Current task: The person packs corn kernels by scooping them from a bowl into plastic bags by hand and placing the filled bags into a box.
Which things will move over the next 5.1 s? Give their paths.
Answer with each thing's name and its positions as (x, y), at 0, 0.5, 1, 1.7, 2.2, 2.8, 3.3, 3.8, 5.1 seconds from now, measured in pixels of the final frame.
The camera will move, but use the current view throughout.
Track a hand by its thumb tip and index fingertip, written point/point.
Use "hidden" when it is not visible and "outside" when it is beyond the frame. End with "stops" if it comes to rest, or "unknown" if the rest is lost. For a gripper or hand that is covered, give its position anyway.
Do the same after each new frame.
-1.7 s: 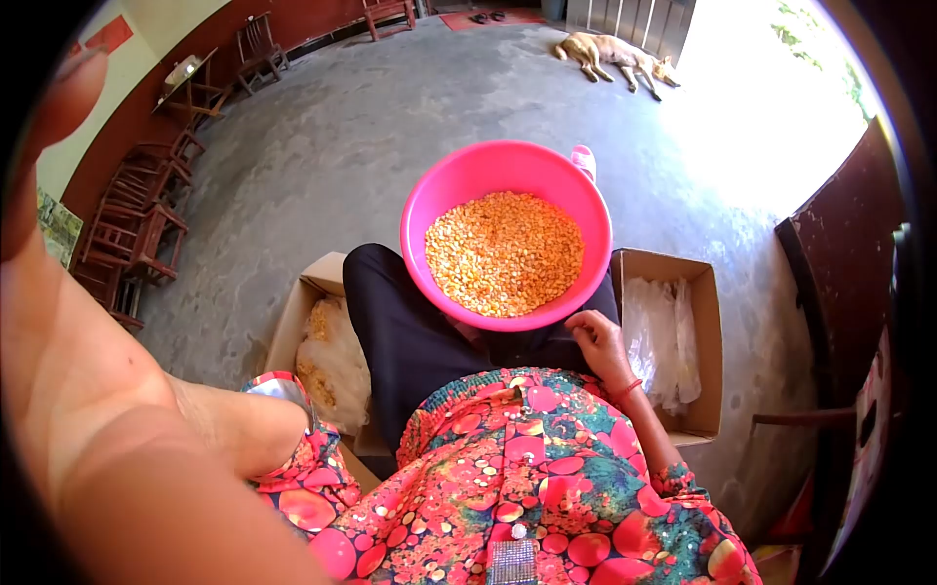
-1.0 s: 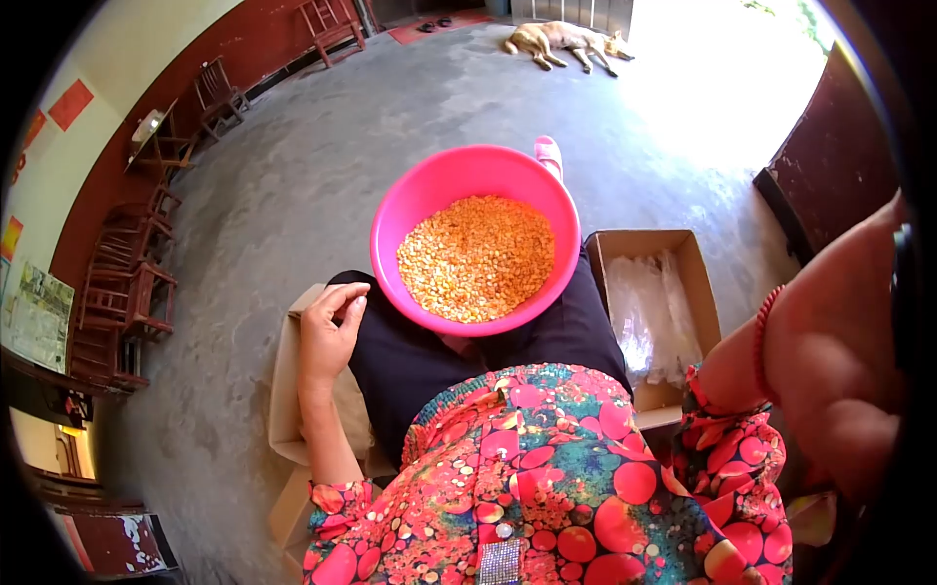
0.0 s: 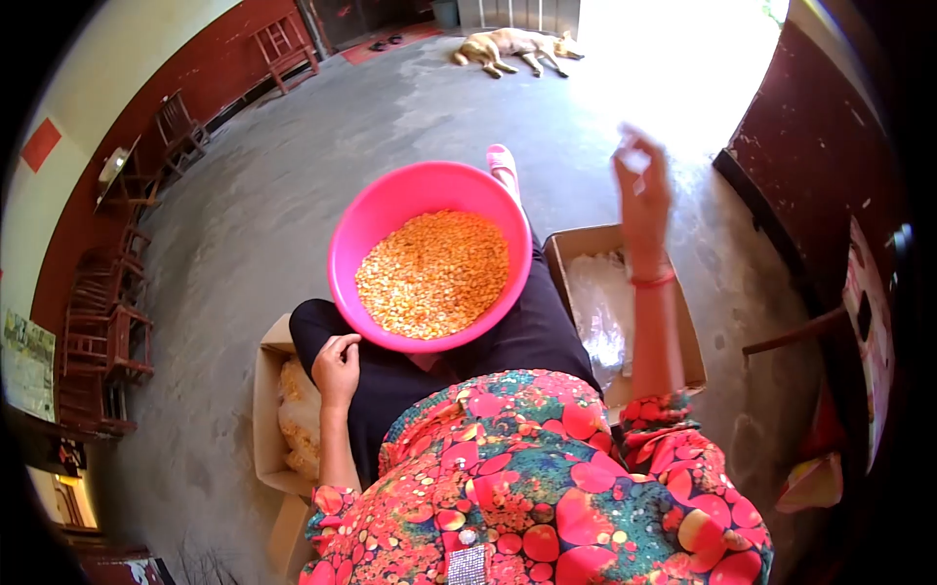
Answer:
clear plastic bag: (600, 325) (600, 325) (600, 325) (630, 315) (504, 316) (418, 283) (421, 224) (402, 243) (423, 227)
left hand: (353, 344)/(357, 340) (356, 344)/(359, 339) (359, 345)/(361, 340) (351, 338)/(354, 331) (509, 344)/(496, 289) (381, 295)/(382, 281) (431, 299)/(422, 274) (311, 296)/(321, 299) (390, 315)/(363, 281)
right hand: (619, 169)/(628, 145) (584, 393)/(585, 391) (583, 364)/(584, 365) (670, 316)/(663, 312) (513, 274)/(496, 264) (494, 305)/(486, 302) (461, 257)/(455, 245) (512, 204)/(509, 199) (475, 269)/(478, 277)

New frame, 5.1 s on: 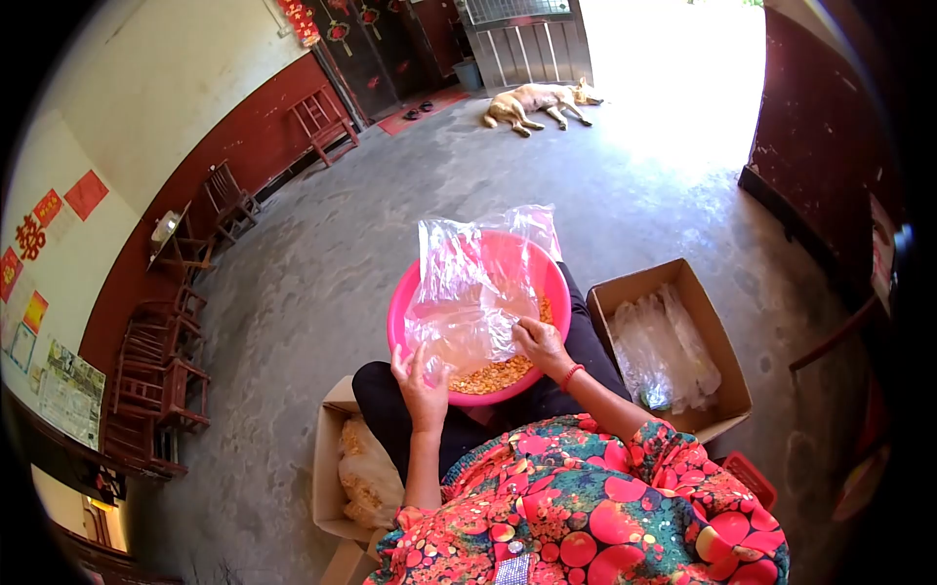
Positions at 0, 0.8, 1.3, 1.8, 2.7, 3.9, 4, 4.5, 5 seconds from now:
clear plastic bag: (471, 292) (461, 308) (443, 303) (460, 350) (468, 364) (476, 351) (467, 352) (462, 330) (455, 312)
left hand: (446, 372)/(421, 342) (410, 357)/(415, 353) (461, 365)/(464, 370) (394, 365)/(404, 361) (424, 350)/(434, 354) (382, 363)/(387, 358) (369, 366)/(373, 361) (404, 368)/(403, 363) (431, 366)/(426, 355)
right hand: (520, 327)/(523, 333) (512, 342)/(517, 342) (484, 368)/(476, 355) (504, 329)/(501, 341) (501, 351)/(484, 331) (562, 335)/(546, 326) (552, 371)/(530, 366) (529, 280)/(522, 290) (532, 320)/(526, 298)

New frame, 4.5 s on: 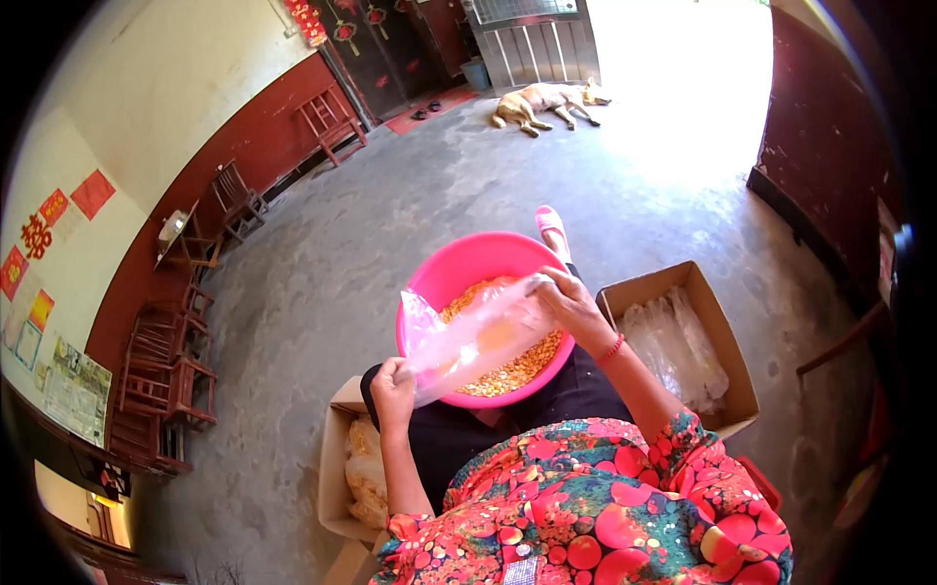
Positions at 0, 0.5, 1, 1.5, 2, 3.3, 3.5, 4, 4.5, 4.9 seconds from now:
clear plastic bag: (471, 333) (464, 314) (473, 319) (475, 313) (477, 317) (474, 302) (495, 288) (486, 307) (484, 320) (480, 313)
left hand: (413, 371)/(412, 366) (439, 368)/(435, 358) (442, 373)/(436, 359) (442, 371)/(436, 355) (440, 365)/(436, 354) (505, 296)/(514, 296) (451, 300)/(466, 296) (424, 337)/(432, 335) (435, 338)/(437, 333) (473, 339)/(467, 332)
right hand: (540, 284)/(533, 294) (542, 324)/(536, 301) (618, 409)/(607, 388) (610, 393)/(602, 377) (559, 387)/(548, 372) (471, 374)/(471, 369) (477, 369)/(476, 364) (492, 360)/(496, 366) (484, 335)/(487, 346) (470, 295)/(470, 273)

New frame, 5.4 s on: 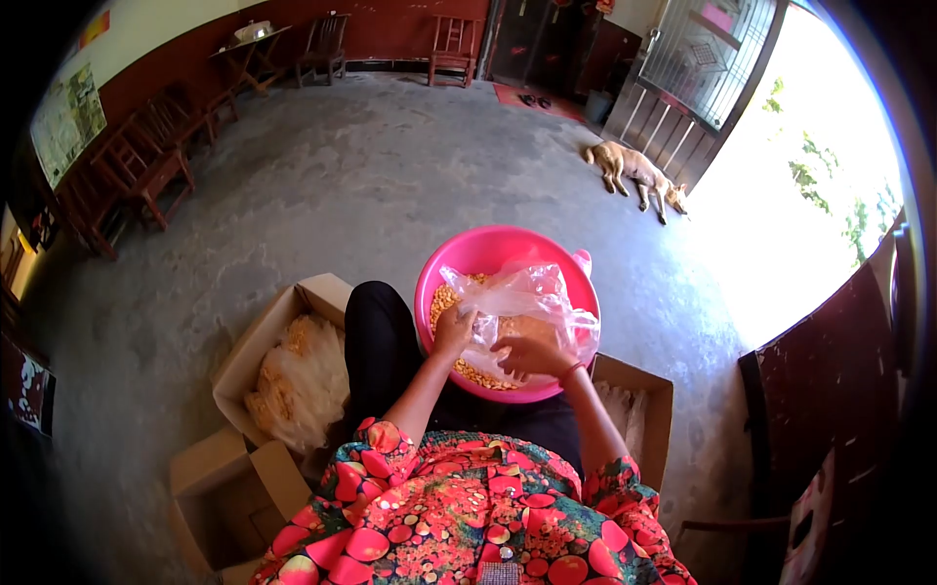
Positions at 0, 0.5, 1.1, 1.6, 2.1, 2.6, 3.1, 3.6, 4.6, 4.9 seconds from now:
left hand: (474, 311)/(479, 307) (469, 308)/(474, 301) (477, 317)/(477, 305) (477, 317)/(479, 313) (492, 330)/(492, 317) (484, 333)/(487, 314) (487, 338)/(486, 336) stops
right hand: (504, 359)/(498, 349) (500, 352)/(492, 342) (505, 353)/(489, 329) (521, 334)/(513, 326) (481, 362)/(484, 344) (474, 369)/(474, 364) (490, 345)/(482, 352) (514, 329)/(511, 321) (473, 375)/(476, 373) (483, 371)/(481, 377)

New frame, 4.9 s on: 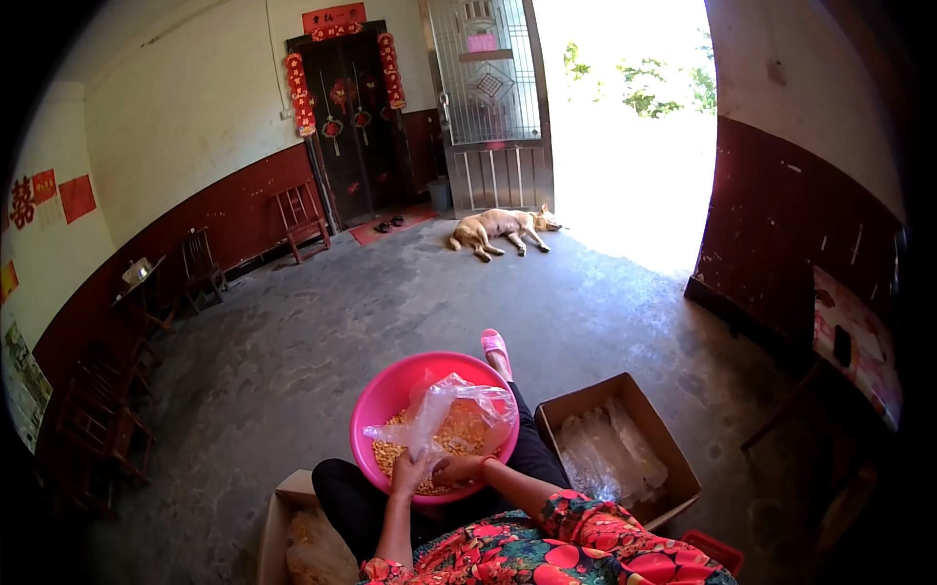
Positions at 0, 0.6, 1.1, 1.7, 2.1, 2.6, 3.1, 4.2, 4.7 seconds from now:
right hand: (435, 483)/(440, 487) (453, 433)/(450, 437) (435, 473)/(441, 478) (448, 478)/(443, 465) (440, 483)/(444, 481) (454, 433)/(450, 436) (436, 453)/(436, 461) (440, 485)/(445, 483) (451, 438)/(446, 444)

